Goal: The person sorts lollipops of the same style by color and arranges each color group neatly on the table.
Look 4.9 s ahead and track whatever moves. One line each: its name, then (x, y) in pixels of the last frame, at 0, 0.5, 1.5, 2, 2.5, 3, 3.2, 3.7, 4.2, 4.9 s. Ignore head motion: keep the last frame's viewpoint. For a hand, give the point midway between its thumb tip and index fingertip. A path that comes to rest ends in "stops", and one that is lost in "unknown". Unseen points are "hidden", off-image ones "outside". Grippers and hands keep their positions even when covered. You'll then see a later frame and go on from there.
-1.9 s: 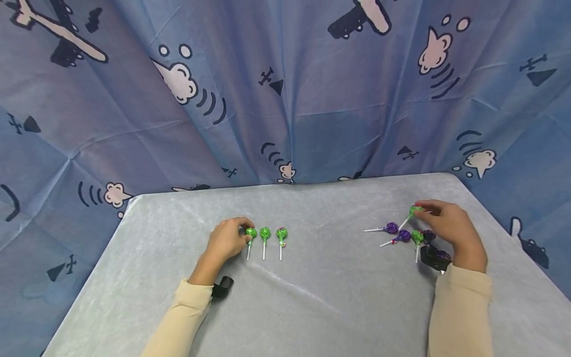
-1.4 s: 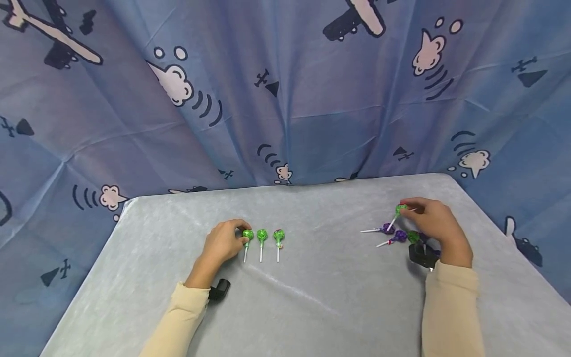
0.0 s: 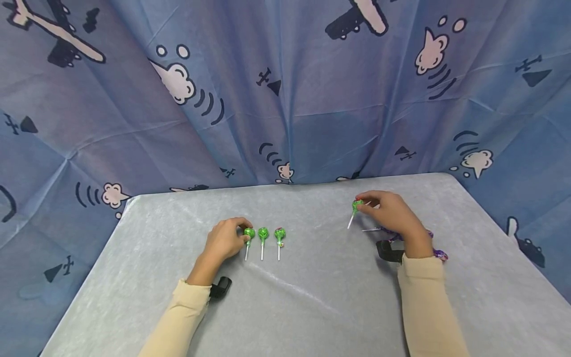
green lollipop: (356, 207) (338, 211) (304, 229) (297, 234) stops
right hand: (366, 202) (347, 206) (312, 224) (304, 229) (304, 230) (304, 230) (304, 229) (320, 217) (346, 212) (421, 218)

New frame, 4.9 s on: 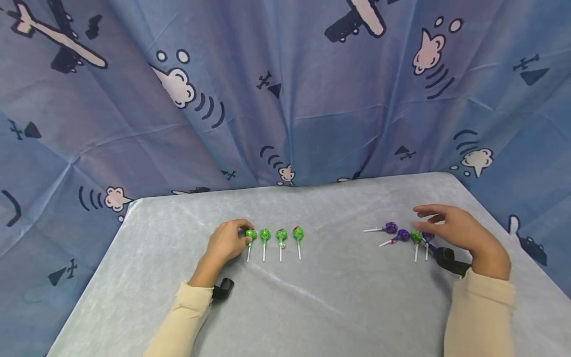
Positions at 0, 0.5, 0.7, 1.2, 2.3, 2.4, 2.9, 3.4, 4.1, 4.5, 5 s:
green lollipop: (417, 237) (417, 237) (416, 237) (416, 237) (417, 223) (416, 222) (406, 220) (391, 216) (362, 219) (351, 220) (344, 223)
right hand: (421, 218) (426, 232) (424, 234) (424, 235) (425, 219) (424, 219) (413, 216) (398, 213) (370, 217) (359, 219) (352, 222)

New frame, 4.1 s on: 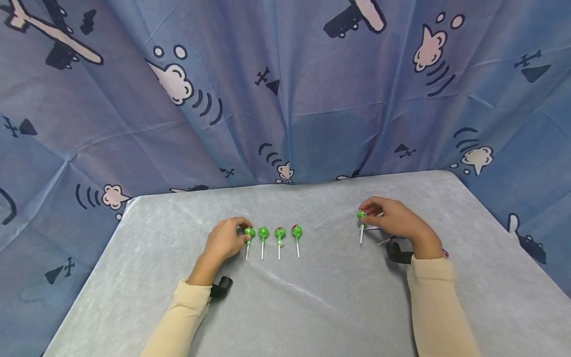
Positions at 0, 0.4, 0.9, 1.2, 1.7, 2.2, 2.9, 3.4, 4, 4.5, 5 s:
green lollipop: (361, 217) (351, 219) (343, 222) (336, 223) (323, 230) (315, 231) stops
right hand: (369, 215) (358, 218) (351, 220) (344, 222) (331, 227) (322, 227) (320, 227) (330, 222) (380, 211) (426, 212) (436, 222)

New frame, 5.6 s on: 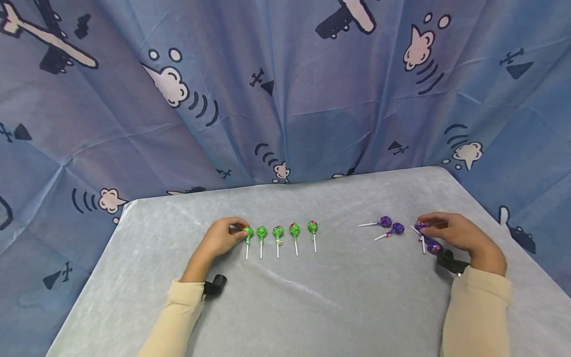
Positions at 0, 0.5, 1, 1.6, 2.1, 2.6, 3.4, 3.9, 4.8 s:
purple lollipop: (420, 227) (421, 227) (420, 227) (420, 218) (406, 217) (385, 213) (353, 214) (336, 219) (299, 230)
right hand: (428, 226) (429, 227) (429, 224) (428, 216) (415, 214) (392, 211) (362, 212) (345, 216) (305, 228)

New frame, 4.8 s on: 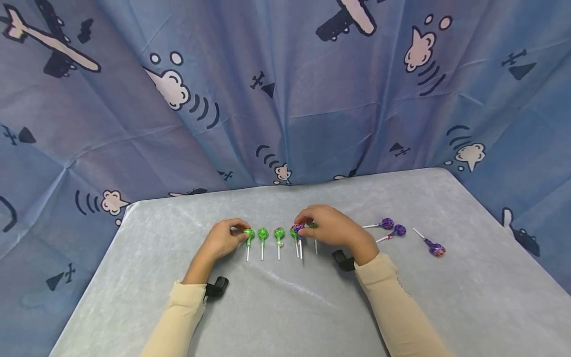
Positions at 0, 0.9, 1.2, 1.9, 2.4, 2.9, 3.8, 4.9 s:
purple lollipop: (300, 232) (257, 253) (251, 259) (247, 267) stops
purple lollipop: (435, 249) (435, 249) (435, 249) (435, 249) (435, 249) (435, 249) (436, 247) (430, 236)
left hand: (260, 231) (260, 232) (260, 232) (260, 232) (259, 231) (257, 258) (259, 264) (260, 264)
right hand: (306, 230) (263, 251) (258, 258) (255, 265) (270, 254) (351, 221) (442, 245) (440, 229)

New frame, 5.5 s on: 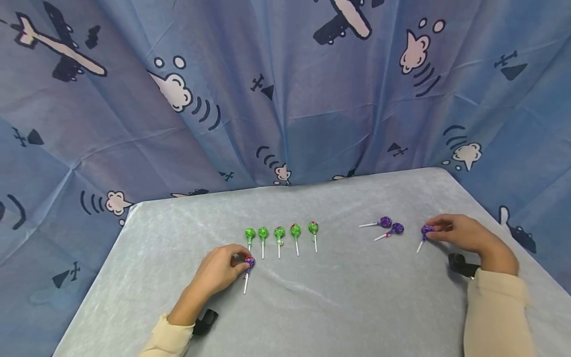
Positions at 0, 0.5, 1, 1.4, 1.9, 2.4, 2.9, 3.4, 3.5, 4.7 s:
purple lollipop: (426, 232) (421, 230) (420, 221) (418, 219) (412, 216) (393, 220) (363, 220) (330, 223) (325, 223) (271, 254)
right hand: (435, 231) (430, 228) (428, 219) (426, 216) (419, 214) (400, 216) (372, 218) (338, 220) (334, 221) (279, 252)

